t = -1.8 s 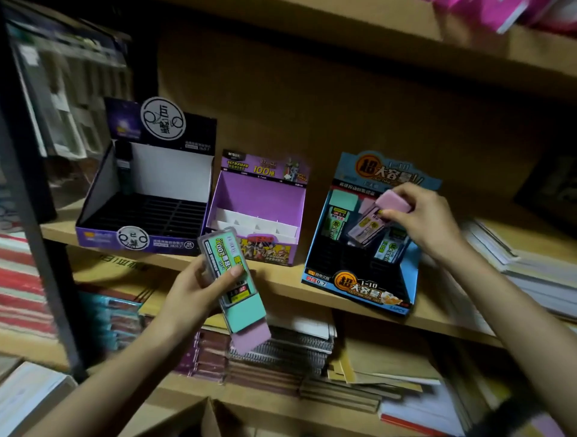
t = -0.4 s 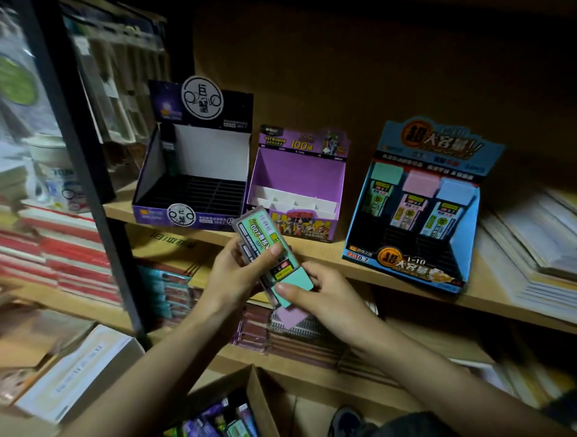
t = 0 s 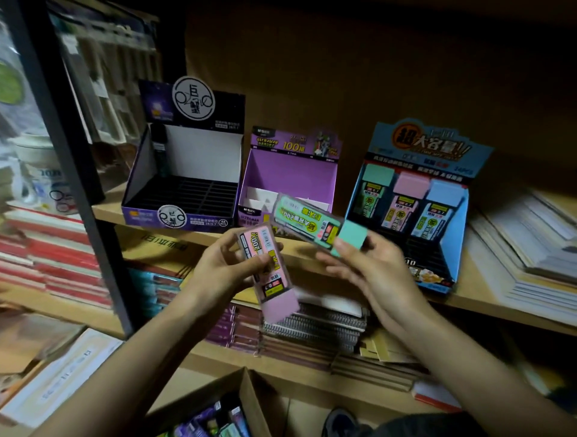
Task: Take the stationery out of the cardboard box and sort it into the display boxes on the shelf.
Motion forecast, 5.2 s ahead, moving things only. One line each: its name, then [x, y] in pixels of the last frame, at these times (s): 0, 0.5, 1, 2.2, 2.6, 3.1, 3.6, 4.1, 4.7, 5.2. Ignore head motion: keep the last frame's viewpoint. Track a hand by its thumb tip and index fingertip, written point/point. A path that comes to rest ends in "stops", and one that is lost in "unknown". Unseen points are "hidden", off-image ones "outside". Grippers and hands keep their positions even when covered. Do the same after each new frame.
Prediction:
green lead refill case: [317, 225] [398, 173] [374, 192] stops
pink lead refill case: [268, 273] [263, 269] [265, 270] [426, 212] [413, 199] [407, 204] [403, 216] stops
left hand: [269, 261]/[269, 235] [266, 256]/[267, 231] [265, 258]/[269, 229] [412, 237]/[384, 230] [382, 271]/[379, 234] [384, 270]/[383, 233] [245, 365]/[247, 356] outside outside outside
right hand: [334, 242]/[333, 232] [412, 156]/[410, 150] [377, 178]/[378, 165] [440, 192]/[443, 186] [420, 181]/[414, 175] [417, 194]/[413, 178] [326, 323]/[316, 317] outside outside outside/[246, 427]

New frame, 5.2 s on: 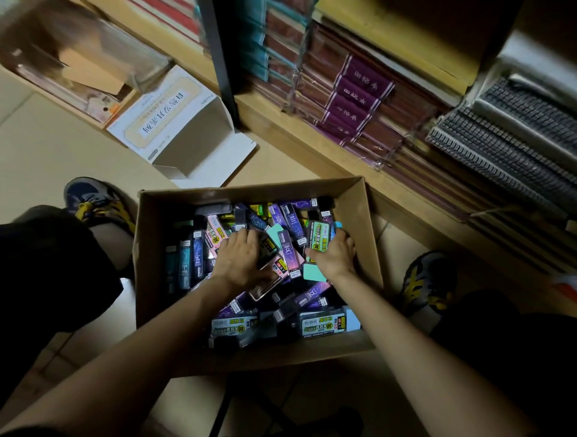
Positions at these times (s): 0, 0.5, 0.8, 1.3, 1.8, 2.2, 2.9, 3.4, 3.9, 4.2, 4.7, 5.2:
green lead refill case: [317, 250] [319, 241] [330, 230] [326, 238] [360, 233] outside hidden hidden hidden hidden hidden hidden
pink lead refill case: [270, 276] [277, 257] [271, 238] [284, 229] [302, 204] hidden hidden hidden hidden hidden hidden hidden
slim blue lead tube with black cap: hidden hidden hidden [303, 207] [317, 213] [441, 51] hidden hidden hidden hidden hidden hidden
left hand: [279, 270]/[259, 232] [275, 263]/[262, 244] [264, 249]/[257, 247] [294, 227]/[293, 212] [322, 198]/[326, 185] outside unknown
right hand: [307, 248]/[338, 230] [309, 243]/[315, 238] [323, 234]/[326, 232] [313, 244]/[312, 233] [348, 248]/[347, 215] outside unknown

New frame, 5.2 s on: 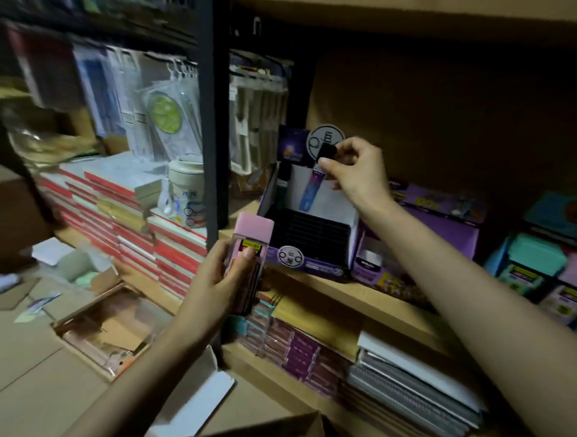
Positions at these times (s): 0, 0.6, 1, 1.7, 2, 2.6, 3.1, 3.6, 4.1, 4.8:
pink lead refill case: [247, 261] [210, 273] [218, 273] [337, 275] [527, 278] outside outside outside stops
green lead refill case: hidden hidden hidden [293, 277] [366, 305] [401, 334] [403, 333] [458, 351] outside [554, 293]
slim blue lead tube with black cap: [316, 178] [294, 189] stops
left hand: [253, 252]/[260, 241] [213, 265]/[224, 254] [220, 263]/[231, 254] [291, 260]/[302, 256] [356, 274]/[369, 273] [387, 307]/[398, 301] [388, 306]/[398, 300] [444, 330]/[445, 322] [461, 315]/[448, 278] [432, 316]/[430, 285]
right hand: [319, 160]/[329, 153] [294, 175]/[301, 168] [296, 183]/[308, 200] [348, 240]/[349, 238] [526, 239]/[540, 232] outside [576, 291]/outside [440, 296]/[443, 284] outside [541, 267]/[543, 241]

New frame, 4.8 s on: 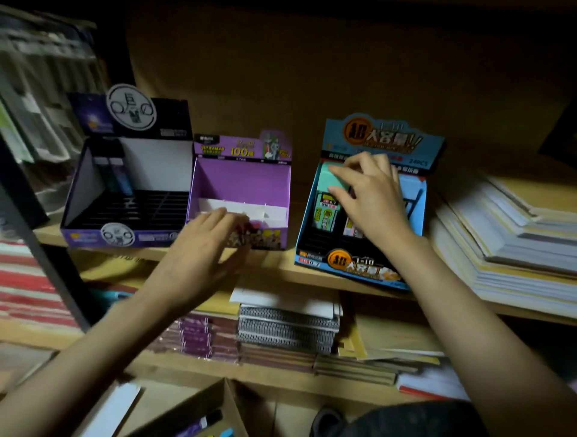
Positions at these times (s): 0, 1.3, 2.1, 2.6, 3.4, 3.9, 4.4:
slim purple-pink lead tube: hidden hidden hidden [193, 421] [205, 344] [171, 321] [149, 261]
slim teal lead tube: hidden hidden hidden outside [153, 414] [107, 318] [81, 279]
slim blue constellation lead tube: hidden hidden outside [176, 434] [142, 362] [88, 275] [59, 243]
left hand: [250, 247]/[249, 221] outside outside outside [152, 404]/[171, 382] [106, 317]/[134, 292] [84, 278]/[109, 265]
right hand: [332, 183]/[333, 161] outside outside [179, 426]/[180, 412] [197, 328]/[187, 322] [162, 325]/[163, 320] [166, 264]/[164, 249]

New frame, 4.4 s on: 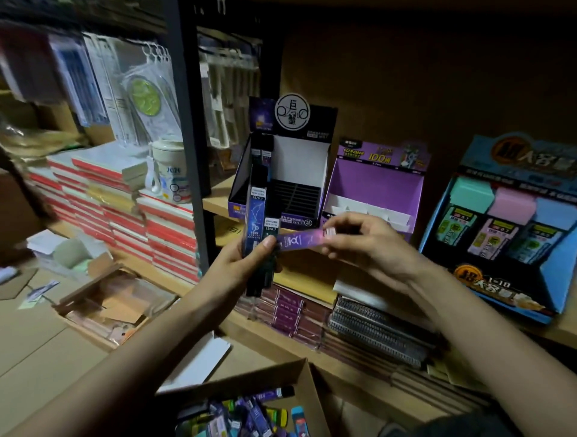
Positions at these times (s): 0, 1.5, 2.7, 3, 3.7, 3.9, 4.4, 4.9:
slim purple-pink lead tube: [307, 239] [278, 158] [277, 164] stops
slim teal lead tube: [269, 241] [226, 215] [290, 162] stops
slim blue constellation lead tube: [256, 212] [214, 195] [224, 205] [228, 206] [263, 197] [306, 157] [307, 162] [298, 170]
slim dark blue lead tube: hidden hidden hidden [222, 272] [249, 265] [235, 216] [221, 197] [213, 199]
left hand: [271, 241]/[280, 236] [224, 215]/[233, 209] [219, 214]/[224, 215] [223, 216]/[229, 219] [259, 210]/[262, 211] [258, 196]/[248, 198] [226, 195]/[224, 191] [223, 195]/[218, 199]
right hand: [325, 244]/[321, 231] [273, 156]/[285, 170] [286, 148]/[293, 137] [288, 152]/[295, 153] [271, 185]/[273, 184] [317, 144]/[319, 144] [308, 148]/[309, 143] [303, 158]/[304, 159]

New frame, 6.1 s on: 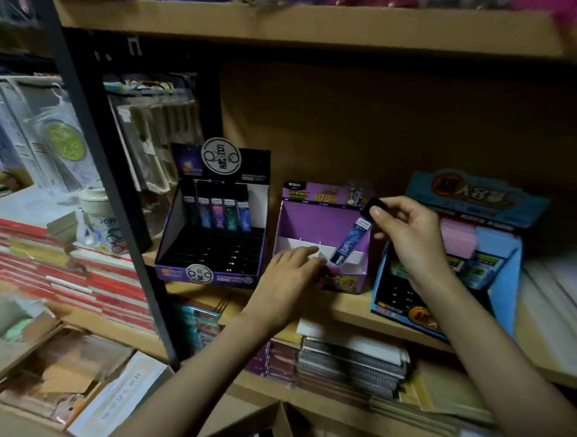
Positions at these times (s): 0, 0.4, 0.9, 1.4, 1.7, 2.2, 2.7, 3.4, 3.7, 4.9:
slim dark blue lead tube: [355, 232] [355, 216] [259, 199] [264, 209] [271, 213] [270, 210] [270, 210] hidden hidden hidden
pair of slim blue and purple lead tubes: hidden hidden hidden hidden hidden hidden hidden outside outside [265, 428]
left hand: [316, 282]/[329, 251] [311, 272]/[315, 247] [242, 279]/[233, 254] [244, 280]/[242, 261] [252, 280]/[252, 262] [208, 299]/[211, 286] outside outside outside outside
right hand: [372, 208]/[368, 202] [373, 189]/[371, 180] [249, 177]/[249, 167] [254, 190]/[253, 177] [264, 196]/[266, 188] [258, 247]/[254, 233] outside outside outside outside

